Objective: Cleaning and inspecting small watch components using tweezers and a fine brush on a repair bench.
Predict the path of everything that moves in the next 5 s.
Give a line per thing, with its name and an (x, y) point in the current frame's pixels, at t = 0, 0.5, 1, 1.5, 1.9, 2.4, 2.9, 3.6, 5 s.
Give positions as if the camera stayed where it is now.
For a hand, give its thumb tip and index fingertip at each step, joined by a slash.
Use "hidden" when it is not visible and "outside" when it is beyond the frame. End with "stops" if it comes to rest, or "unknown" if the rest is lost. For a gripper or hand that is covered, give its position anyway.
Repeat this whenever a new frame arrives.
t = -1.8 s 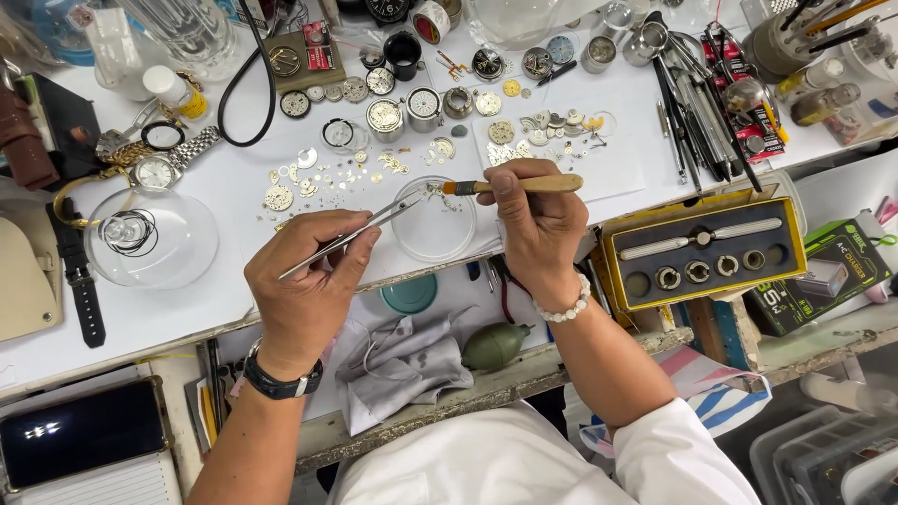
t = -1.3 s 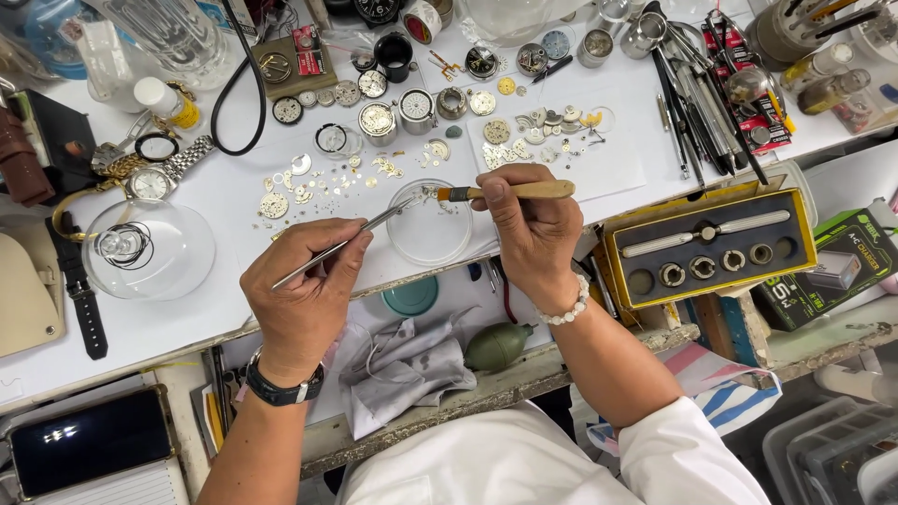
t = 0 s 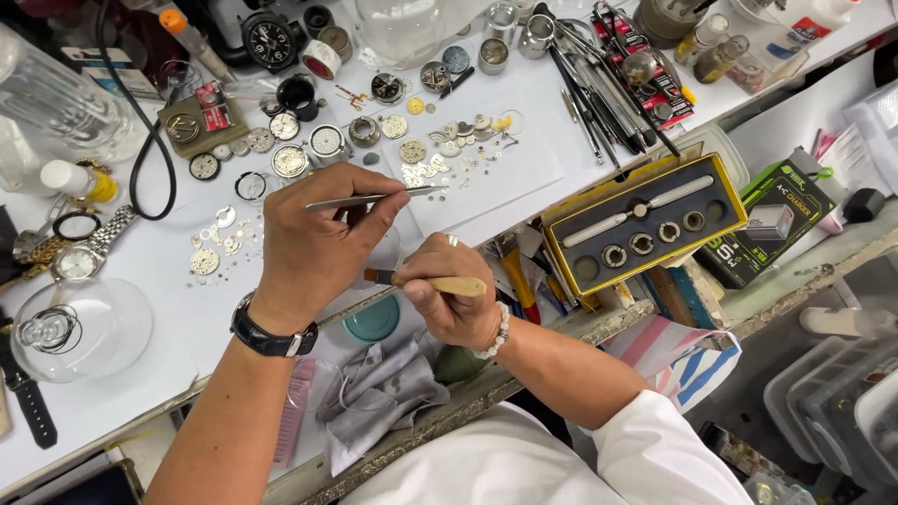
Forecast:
metal tweezers: (376, 198) (378, 191) (283, 281) (291, 294) (288, 313) (288, 314) (289, 314) (270, 295) (290, 246)
small wooden-handled brush: (425, 282) (426, 281) (449, 217) (425, 209) (395, 229) (395, 223) (395, 224) (443, 259) (425, 261)
left hand: (402, 187)/(395, 189) (404, 185)/(395, 180) (314, 259)/(297, 262) (313, 281)/(301, 278) (310, 298)/(299, 299) (310, 297)/(298, 299) (311, 297)/(299, 297) (303, 273)/(287, 278) (328, 225)/(312, 226)
right hand: (411, 283)/(398, 275) (412, 284)/(399, 272) (444, 214)/(427, 211) (419, 200)/(404, 206) (380, 225)/(393, 242) (378, 221)/(393, 242) (375, 220)/(390, 240) (432, 259)/(430, 274) (415, 257)/(396, 255)

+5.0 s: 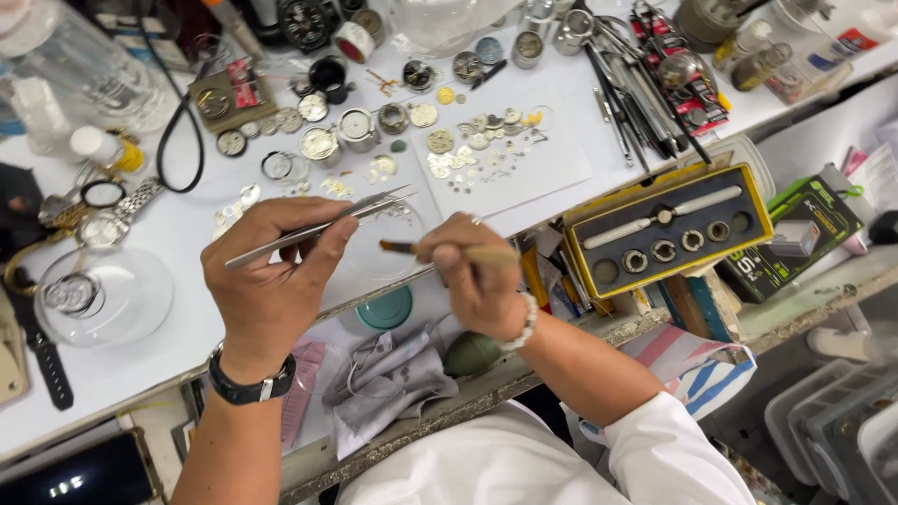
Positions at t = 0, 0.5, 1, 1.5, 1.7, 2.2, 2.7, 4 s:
metal tweezers: (319, 229) (303, 271) (303, 271) (303, 303) (304, 302) (288, 284) (408, 143) (302, 265)
small wooden-handled brush: (449, 252) (460, 189) (468, 194) (419, 233) (429, 222) (468, 215) (453, 259) (463, 204)
left hand: (356, 210)/(341, 210) (322, 255)/(310, 255) (322, 256)/(309, 259) (325, 281)/(314, 284) (324, 282)/(314, 286) (315, 262)/(302, 268) (445, 138)/(431, 136) (321, 256)/(305, 249)
right hand: (439, 249)/(420, 245) (457, 176)/(437, 179) (464, 185)/(443, 190) (403, 224)/(413, 235) (411, 217)/(417, 231) (463, 208)/(440, 220) (440, 257)/(453, 251) (462, 200)/(445, 198)

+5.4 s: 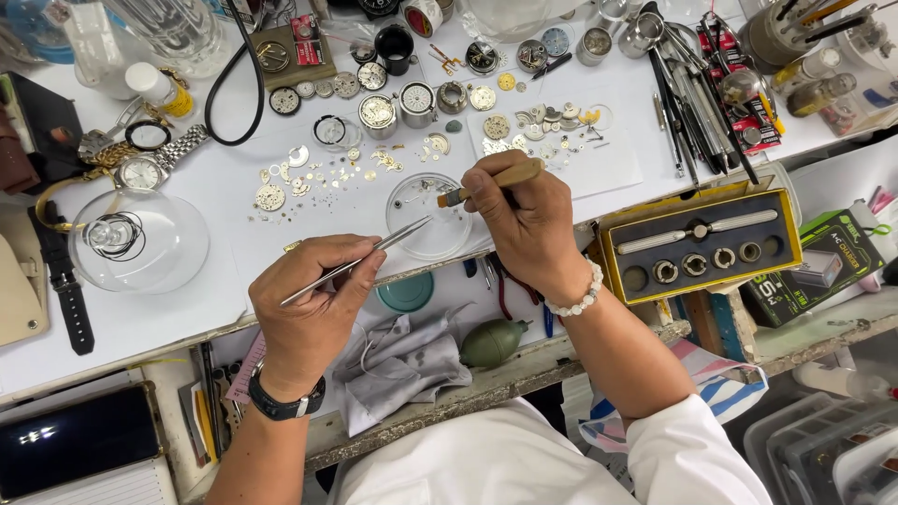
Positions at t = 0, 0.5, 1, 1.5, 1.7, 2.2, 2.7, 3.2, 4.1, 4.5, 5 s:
metal tweezers: (356, 261) (389, 274) (404, 270) (404, 276) (397, 273) (398, 271) (394, 280) (391, 292) (404, 299) stops
left hand: (378, 251)/(367, 248) (400, 266)/(407, 263) (404, 268)/(422, 264) (408, 271)/(427, 266) (405, 270)/(419, 269) (403, 265)/(417, 264) (396, 276)/(411, 273) (391, 290)/(407, 284) (392, 290)/(408, 296) stops
right hand: (478, 174)/(470, 193) (481, 175)/(480, 195) (489, 172)/(487, 197) (488, 165)/(488, 191) (494, 164)/(486, 188) (483, 165)/(480, 189) (484, 175)/(481, 194) (467, 168)/(464, 181) (463, 180)/(462, 192) (453, 187)/(451, 197) (467, 188)/(462, 203)

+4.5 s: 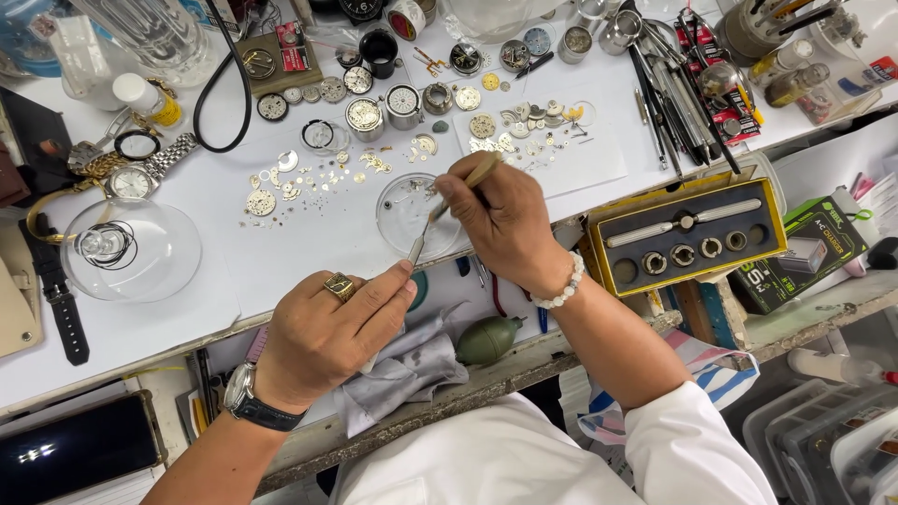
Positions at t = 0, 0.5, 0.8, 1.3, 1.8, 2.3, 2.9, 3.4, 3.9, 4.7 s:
metal tweezers: (398, 292) (399, 295) (397, 297) (341, 230) (337, 214) (379, 285) (400, 283) (397, 290) (339, 196) (451, 129)
small wooden-handled brush: (463, 187) (464, 192) (463, 195) (488, 191) (470, 201) (478, 185) (483, 185) (473, 194) (474, 209) (483, 258)
left hand: (387, 286)/(405, 290) (386, 286)/(404, 290) (389, 284)/(404, 293) (361, 219)/(351, 223) (360, 204)/(343, 210) (391, 276)/(394, 274) (396, 283)/(406, 281) (393, 269)/(406, 276) (363, 193)/(338, 193) (480, 133)/(459, 113)
right hand: (441, 182)/(439, 193) (454, 183)/(451, 198) (451, 182)/(444, 197) (477, 181)/(466, 193) (452, 190)/(453, 199) (469, 174)/(462, 186) (469, 177)/(463, 189) (459, 185)/(454, 199) (452, 199)/(463, 213) (463, 270)/(465, 242)

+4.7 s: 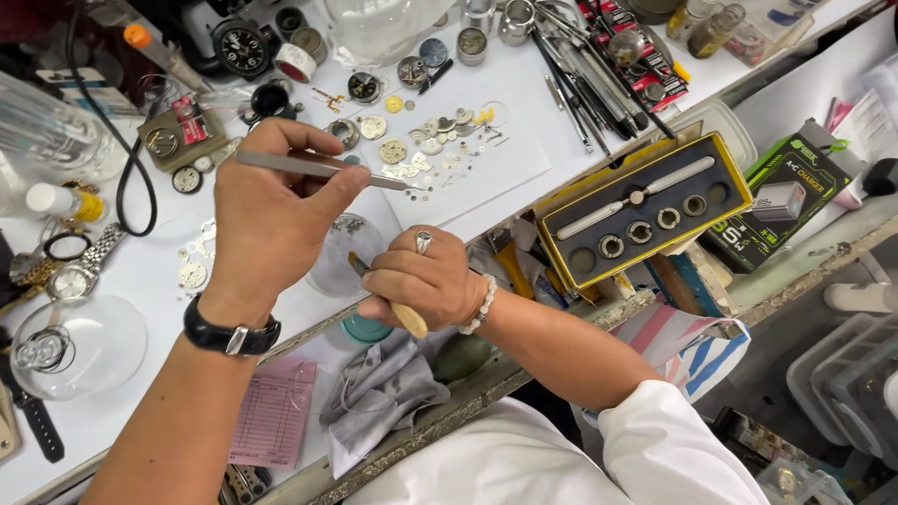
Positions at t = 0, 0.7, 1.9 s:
metal tweezers: (330, 173) (329, 174) (250, 294)
small wooden-handled brush: (387, 295) (385, 297) (366, 223)
left hand: (361, 169)/(334, 155) (359, 174)/(337, 161) (267, 290)/(249, 285)
right hand: (364, 312)/(368, 282) (361, 313)/(366, 282) (350, 226)/(361, 228)

